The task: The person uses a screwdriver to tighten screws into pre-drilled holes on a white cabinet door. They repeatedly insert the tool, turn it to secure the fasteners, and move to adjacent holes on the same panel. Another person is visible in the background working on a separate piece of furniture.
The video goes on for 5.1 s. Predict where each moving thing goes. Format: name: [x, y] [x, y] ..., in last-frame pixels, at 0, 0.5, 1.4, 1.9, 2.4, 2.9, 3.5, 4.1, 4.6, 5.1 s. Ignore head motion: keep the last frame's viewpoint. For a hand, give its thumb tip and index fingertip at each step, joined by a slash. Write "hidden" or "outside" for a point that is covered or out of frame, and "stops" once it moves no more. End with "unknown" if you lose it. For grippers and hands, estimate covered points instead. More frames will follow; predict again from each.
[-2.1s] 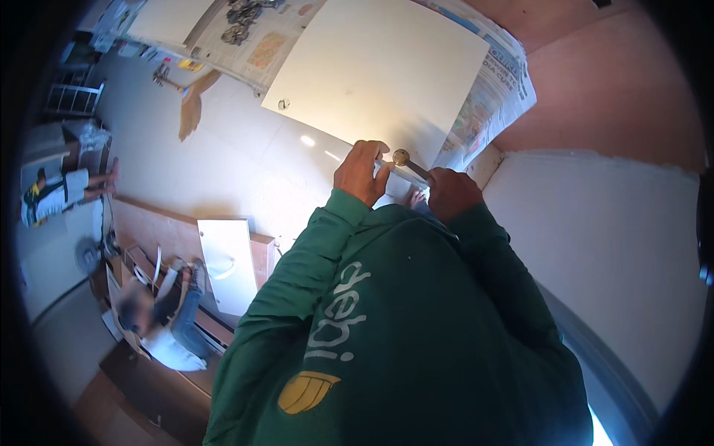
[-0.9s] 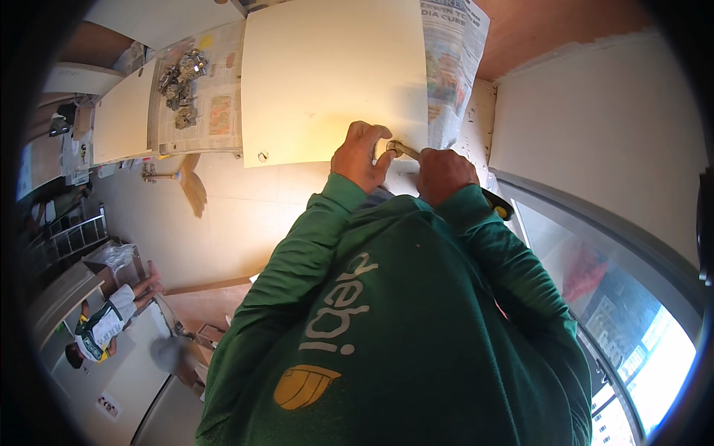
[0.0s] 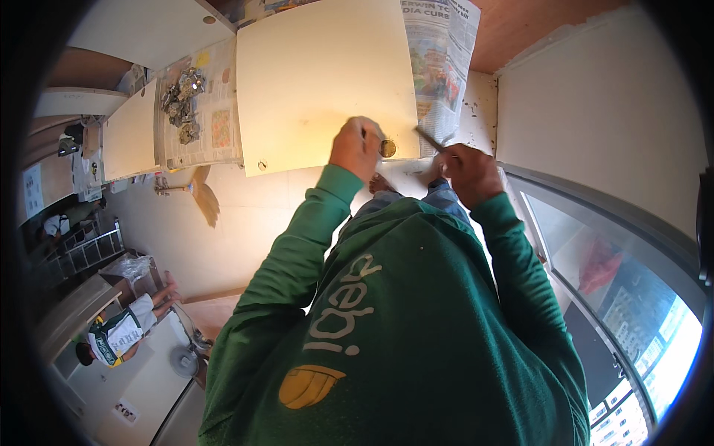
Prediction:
chisel with black and yellow handle: [460, 163] [466, 183] [453, 141] [444, 147] [437, 201] [425, 224] [405, 217] [407, 220] [415, 217] [419, 220]
left hand: [377, 129]/[374, 127] [364, 114]/[366, 108] [383, 160]/[384, 169] [362, 169]/[369, 177] [345, 171]/[345, 148] [376, 167]/[393, 109] [371, 169]/[401, 112] [372, 173]/[404, 120] [372, 172]/[406, 123] [373, 172]/[407, 126]
right hand: [448, 156]/[448, 157] [440, 176]/[438, 167] [416, 159]/[419, 153] [426, 154]/[425, 154] [422, 175]/[407, 173] [411, 190]/[407, 179] [392, 189]/[395, 171] [397, 186]/[399, 170] [406, 195]/[411, 171] [410, 199]/[412, 171]

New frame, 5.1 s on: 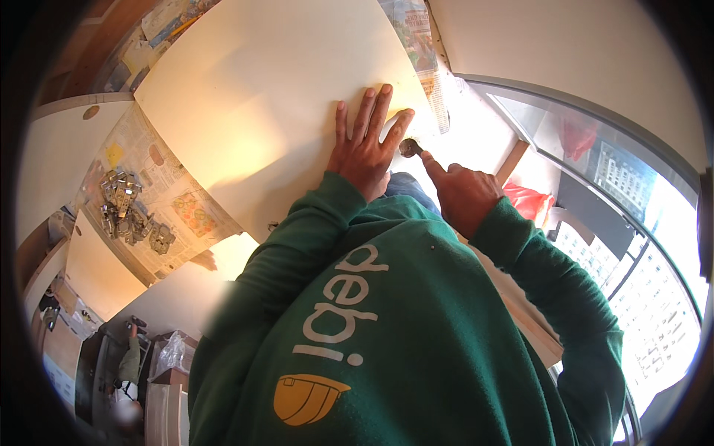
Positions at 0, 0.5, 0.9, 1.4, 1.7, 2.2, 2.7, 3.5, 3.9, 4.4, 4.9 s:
chisel with black and yellow handle: [464, 206] [438, 226] [436, 220] [435, 228] [438, 228] [439, 226] [433, 222] [439, 241] [416, 226] [405, 233] [465, 245]
left hand: [383, 166]/[410, 111] [385, 167]/[411, 111] [386, 166]/[416, 112] [386, 167]/[416, 113] [384, 163]/[416, 113] [382, 163]/[416, 115] [384, 169]/[413, 115] [380, 168]/[409, 114] [379, 168]/[402, 106] [383, 162]/[399, 105] [400, 136]/[401, 130]
right hand: [446, 189]/[432, 156] [419, 188]/[405, 170] [419, 178]/[412, 163] [415, 181]/[400, 175] [417, 189]/[405, 180] [424, 197]/[422, 182] [416, 173]/[401, 172] [427, 190]/[413, 181] [413, 175]/[395, 169] [408, 179]/[388, 171] [467, 200]/[447, 186]

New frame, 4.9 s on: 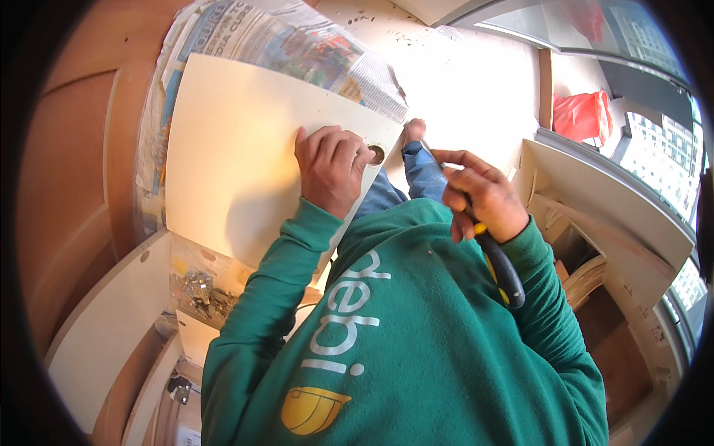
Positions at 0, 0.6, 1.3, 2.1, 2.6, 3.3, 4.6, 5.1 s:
chisel with black and yellow handle: [476, 223] [400, 234] [406, 229] [414, 230] [403, 226] [435, 218] [461, 201] [455, 201]
left hand: [363, 147]/[360, 141] [367, 185]/[347, 108] [375, 187]/[350, 107] [376, 178]/[353, 103] [382, 175]/[353, 106] [381, 177]/[353, 107] [375, 173]/[358, 106] [374, 170]/[359, 105]
right hand: [452, 176]/[433, 167] [378, 180]/[369, 167] [383, 200]/[379, 206] [384, 183]/[377, 176] [386, 203]/[383, 196] [396, 185]/[393, 181] [418, 177]/[410, 161] [420, 180]/[410, 162]

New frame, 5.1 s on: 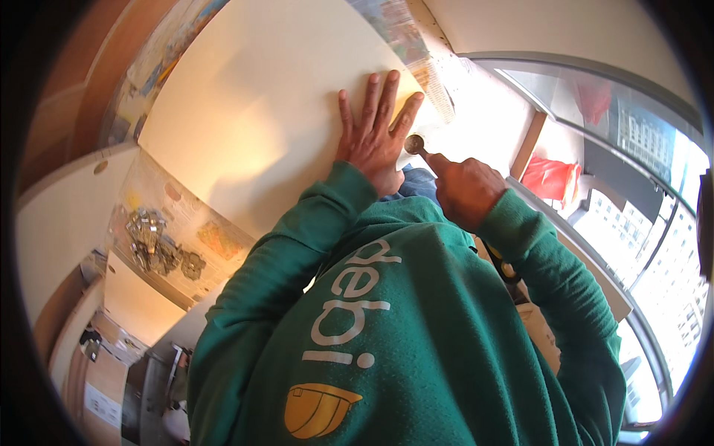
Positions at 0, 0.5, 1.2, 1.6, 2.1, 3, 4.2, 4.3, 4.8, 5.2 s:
chisel with black and yellow handle: [470, 213] [484, 202] [484, 200] [514, 182] [505, 151] [498, 143] [497, 101] [503, 102] [495, 103] [479, 79]
left hand: [395, 160]/[420, 95] [397, 155]/[423, 93] [397, 156]/[423, 93] [398, 160]/[421, 91] [385, 152]/[382, 93] [398, 139]/[385, 93] [384, 141]/[372, 100] [385, 142]/[370, 103] [377, 169]/[378, 166] [377, 144]/[372, 155]
right hand: [446, 184]/[437, 166] [450, 175]/[441, 164] [451, 175]/[443, 163] [475, 161]/[462, 146] [462, 148]/[445, 141] [453, 147]/[442, 136] [447, 120]/[407, 117] [456, 121]/[416, 115] [459, 123]/[431, 119] [444, 111]/[424, 111]

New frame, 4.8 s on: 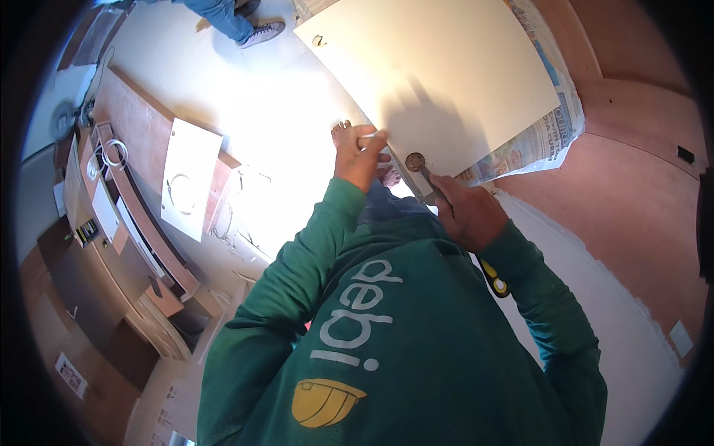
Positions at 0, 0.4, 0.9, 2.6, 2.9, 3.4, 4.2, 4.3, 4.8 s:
chisel with black and yellow handle: [466, 232] [484, 216] [489, 216] [496, 151] [505, 165] [496, 231] [469, 241] [466, 239] [460, 238]
left hand: [383, 132]/[374, 137] [407, 134]/[386, 131] [410, 133]/[389, 133] [410, 125]/[392, 121] [397, 147]/[386, 158] [437, 200]/[434, 185] [330, 41]/[336, 27] [316, 30]/[317, 18] [314, 27]/[308, 39]
right hand: [444, 202]/[439, 179] [449, 190]/[441, 175] [454, 187]/[444, 172] [463, 160]/[449, 149] [474, 157]/[474, 145] [492, 219]/[492, 221] [474, 229]/[473, 223] [467, 229]/[467, 222] [460, 221]/[478, 206]

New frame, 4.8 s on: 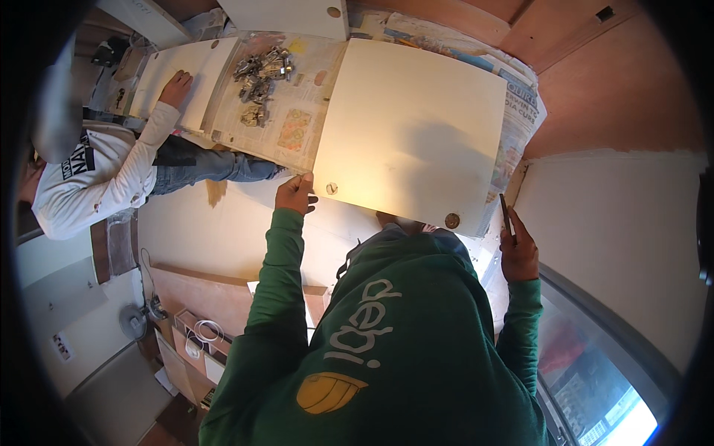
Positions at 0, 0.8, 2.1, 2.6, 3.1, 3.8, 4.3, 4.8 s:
chisel with black and yellow handle: [514, 243] [467, 236] [395, 218] [394, 212] [395, 208] [404, 192] [401, 171] [400, 164]
left hand: [310, 174]/[313, 183] [316, 171]/[321, 175] [334, 176]/[349, 182] [333, 173]/[346, 181] [330, 172]/[347, 178] [335, 183]/[348, 187] [338, 192]/[351, 190] [305, 170]/[349, 174]
right hand: [507, 232]/[511, 210] [453, 229]/[454, 216] [368, 210]/[363, 198] [365, 202]/[364, 192] [370, 205]/[362, 193] [380, 192]/[371, 182] [372, 183]/[370, 181] [374, 174]/[364, 172]

